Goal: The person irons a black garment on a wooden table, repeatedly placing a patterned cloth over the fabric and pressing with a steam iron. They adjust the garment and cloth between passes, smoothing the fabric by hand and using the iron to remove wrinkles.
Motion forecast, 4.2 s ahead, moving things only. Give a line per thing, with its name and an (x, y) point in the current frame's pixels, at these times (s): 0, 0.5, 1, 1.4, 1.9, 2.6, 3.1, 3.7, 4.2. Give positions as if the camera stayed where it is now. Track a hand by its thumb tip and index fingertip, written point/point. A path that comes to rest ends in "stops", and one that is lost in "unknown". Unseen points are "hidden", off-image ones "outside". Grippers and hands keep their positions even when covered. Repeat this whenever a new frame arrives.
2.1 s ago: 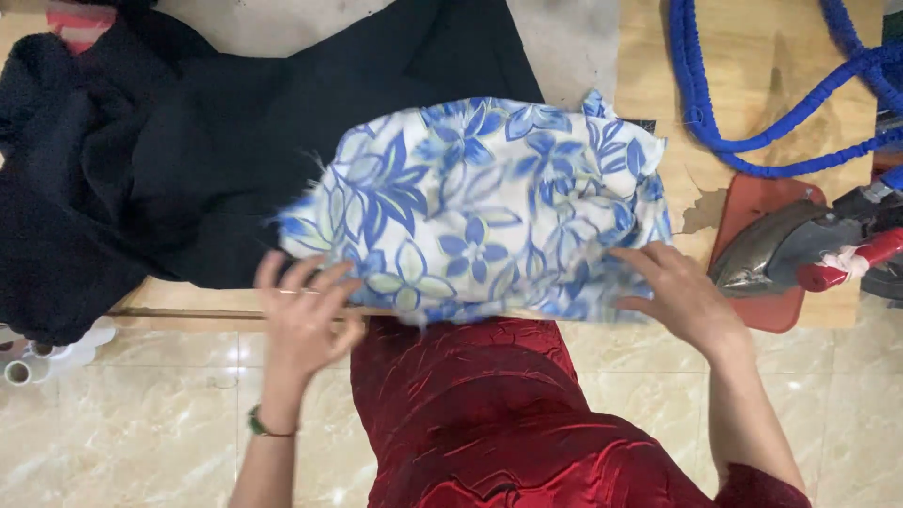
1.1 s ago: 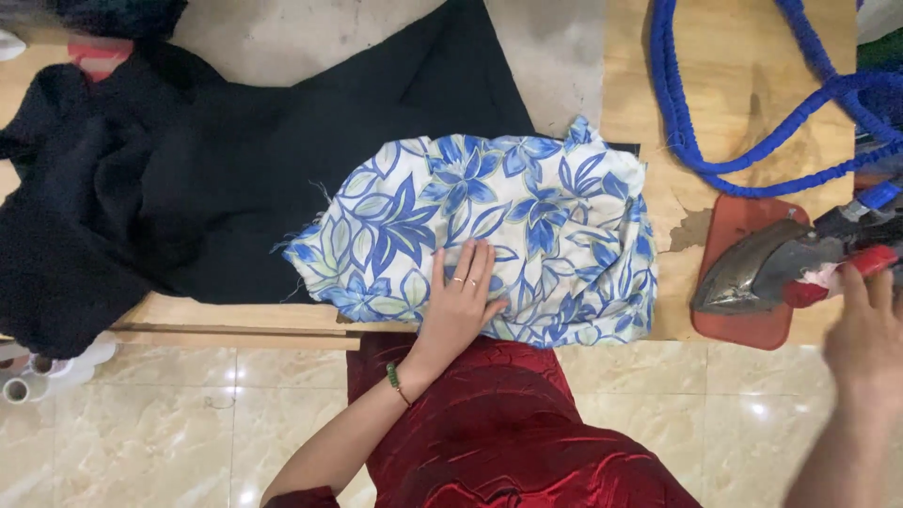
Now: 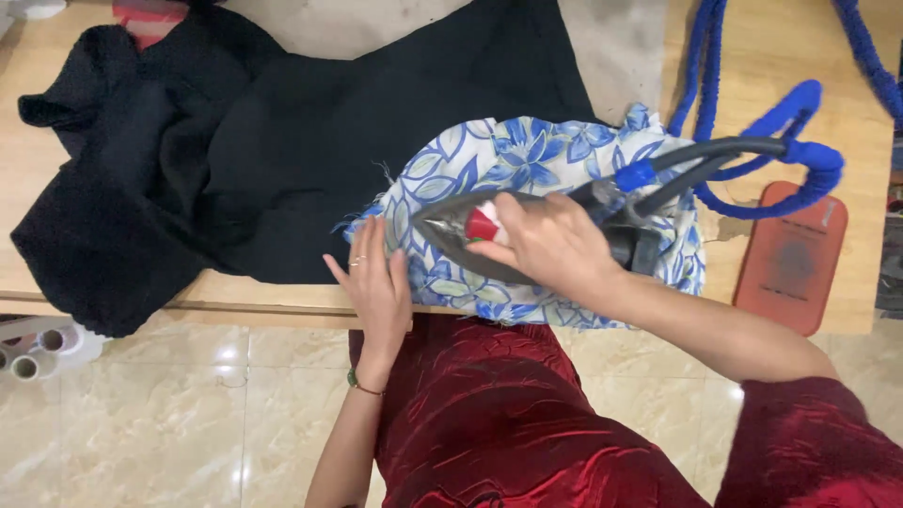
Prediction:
blue and white floral cloth: (536, 190) (536, 190) (536, 190) (536, 190) (536, 190) (536, 209) (548, 214) (615, 217) hidden
steam iron with red handle: (515, 237) (544, 248) (452, 240) (547, 254) (563, 256) (626, 253) (802, 272) (818, 271) (818, 271)
left hand: (400, 250)/(383, 219) (327, 259)/(334, 239) (304, 259)/(315, 235) (305, 257)/(317, 236) (305, 255)/(321, 238) (395, 205)/(388, 191) (392, 200)/(391, 189) (613, 342)/(617, 336) (451, 279)/(430, 230)
right hand: (472, 248)/(509, 222) (515, 261)/(556, 240) (411, 264)/(449, 235) (529, 264)/(567, 240) (553, 259)/(589, 234) (625, 273)/(635, 241) (833, 243)/(834, 246) (606, 254)/(574, 243) unknown

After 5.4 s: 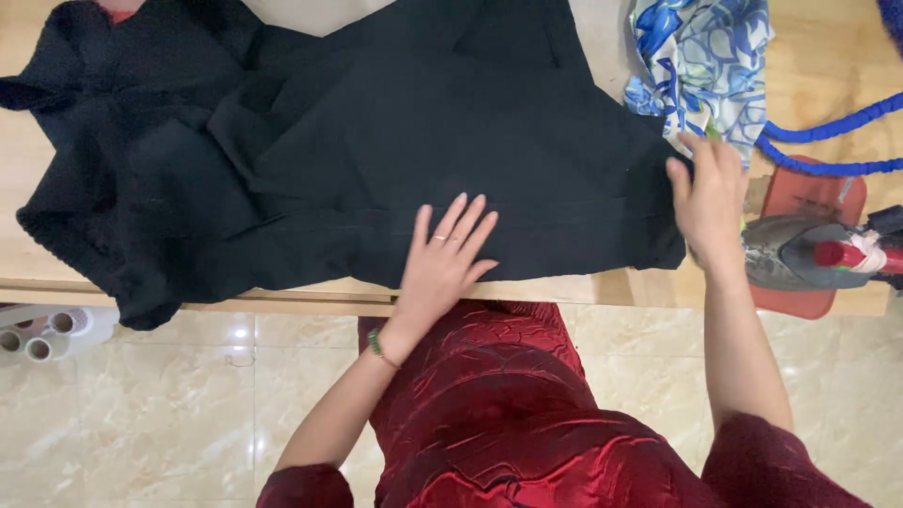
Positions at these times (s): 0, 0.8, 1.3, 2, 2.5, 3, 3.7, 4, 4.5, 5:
blue and white floral cloth: (701, 71) (703, 99) (709, 90) (783, 92) (759, 135) (564, 51) (527, 189) (514, 177) stops
steam iron with red handle: (818, 254) (818, 254) (818, 254) (818, 254) (818, 254) (818, 254) (800, 254) (760, 299) (524, 243) (518, 236)
black garment: (317, 162) (324, 156) (318, 162) (299, 157) stops
left hand: (502, 265)/(499, 217) (519, 279)/(520, 228) (517, 283)/(526, 234) (548, 216)/(545, 172) (608, 133)/(613, 110) outside (533, 293)/(529, 229) (510, 295)/(502, 232) (394, 260)/(385, 238) (381, 242)/(378, 211)
right hand: (675, 162)/(684, 134) (765, 91)/(756, 91) (604, 114)/(599, 96) (879, 22)/(893, 22) outside outside/(902, 46) (824, 270)/(834, 233) (798, 307)/(797, 281) (511, 263)/(540, 224) (517, 272)/(536, 230)

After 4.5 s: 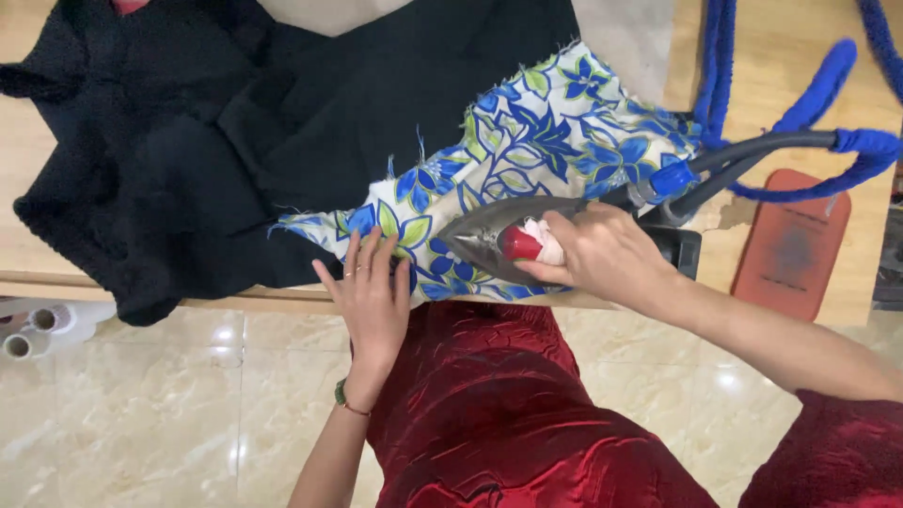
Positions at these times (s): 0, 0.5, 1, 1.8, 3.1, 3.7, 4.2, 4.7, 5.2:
blue and white floral cloth: (529, 176) (529, 176) (529, 176) (529, 176) (598, 183) (697, 97) stops
steam iron with red handle: (543, 243) (535, 236) (536, 237) (630, 254) (837, 252) stops
black garment: (310, 155) (310, 155) (310, 155) (310, 155) (310, 155) (310, 155) (330, 144) stops
left hand: (404, 258)/(396, 237) (391, 241)/(391, 209) (387, 230)/(390, 216) (415, 225)/(390, 208) (583, 274)/(575, 276) (376, 253)/(355, 238) (296, 190)/(299, 203) (342, 241)/(338, 236) (354, 204)/(366, 193)
right hand: (523, 264)/(552, 227) (528, 274)/(546, 233) (529, 276)/(550, 234) (627, 273)/(642, 240) (539, 294)/(518, 230) (772, 113)/(867, 57) (696, 212)/(741, 176) (628, 224)/(634, 218) (644, 230)/(633, 242)

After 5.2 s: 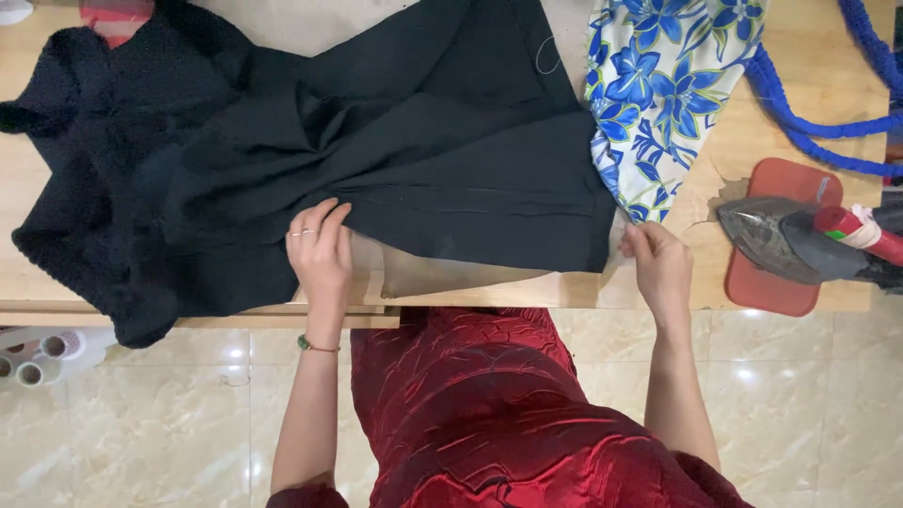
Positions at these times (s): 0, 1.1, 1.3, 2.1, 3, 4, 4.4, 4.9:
blue and white floral cloth: (666, 85) (666, 85) (666, 85) (666, 85) (666, 85) (665, 87) (678, 85) (640, 51)
left hand: (339, 219)/(349, 207) (248, 232)/(259, 228) (286, 268)/(290, 263) (505, 270)/(498, 223) (460, 225)/(454, 211) (514, 271)/(505, 223) (637, 178)/(689, 110) unknown
right hand: (629, 227)/(620, 239) (612, 225)/(621, 225) (583, 257)/(589, 252) (610, 200)/(606, 206) (675, 178)/(666, 178) (626, 213)/(653, 199) (696, 145)/(693, 142) (687, 86)/(687, 93)

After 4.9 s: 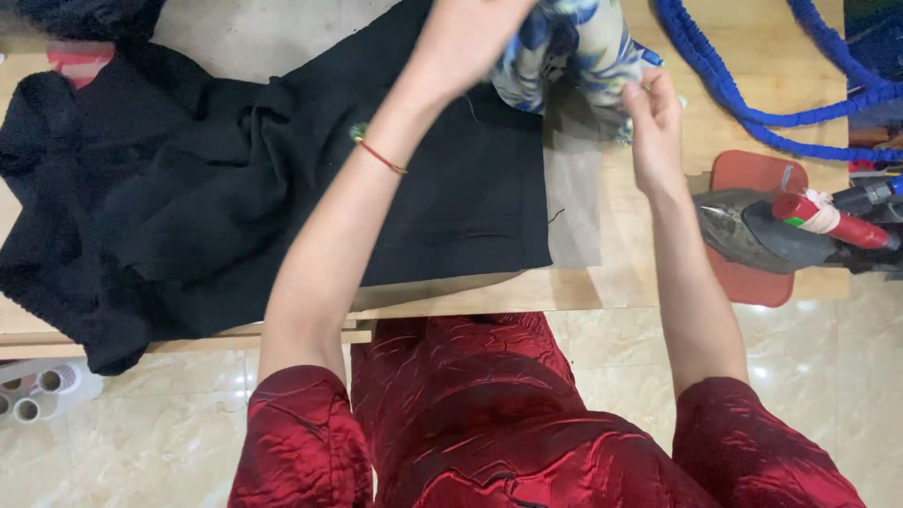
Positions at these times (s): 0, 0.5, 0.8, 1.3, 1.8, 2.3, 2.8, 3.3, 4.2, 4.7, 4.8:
blue and white floral cloth: (578, 56) (458, 88) (464, 196) (462, 196) (469, 197) (456, 192) stops
steam iron with red handle: (783, 230) (783, 230) (783, 230) (783, 230) (783, 230) (769, 229) (473, 238) (446, 233) (514, 229) stops
right hand: (628, 86)/(630, 93) (628, 153)/(628, 150) (567, 277)/(555, 248) (487, 282)/(479, 236) (591, 250)/(591, 221) (767, 237)/(802, 210) (452, 260)/(483, 226) (417, 260)/(449, 225) (501, 250)/(539, 219) (511, 252)/(540, 212) (511, 250)/(539, 213)

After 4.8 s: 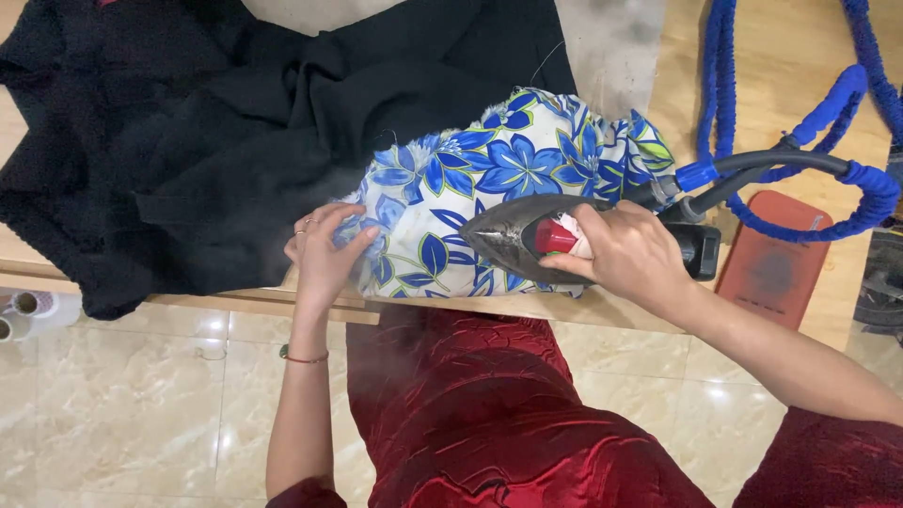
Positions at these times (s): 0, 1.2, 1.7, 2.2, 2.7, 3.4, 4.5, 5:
blue and white floral cloth: (505, 190) (505, 190) (513, 197) (526, 196) (706, 104) (686, 117) stops
steam iron with red handle: (562, 241) (624, 236) (768, 267) (779, 274) stops
black garment: (285, 148) (285, 148) (285, 148) (285, 148) (285, 148) (307, 154) stops
left hand: (379, 230)/(365, 214) (370, 235)/(365, 212) (365, 225)/(353, 203) (382, 217)/(383, 218) (493, 304)/(500, 260) (490, 282)/(485, 232) (457, 274)/(452, 230) (401, 223)/(390, 190)
right hand: (546, 260)/(582, 227) (603, 189)/(625, 178) (793, 230)/(798, 244) (761, 223)/(796, 199) (832, 80)/(846, 52) (583, 244)/(609, 220) (542, 279)/(555, 240) (552, 271)/(551, 242)

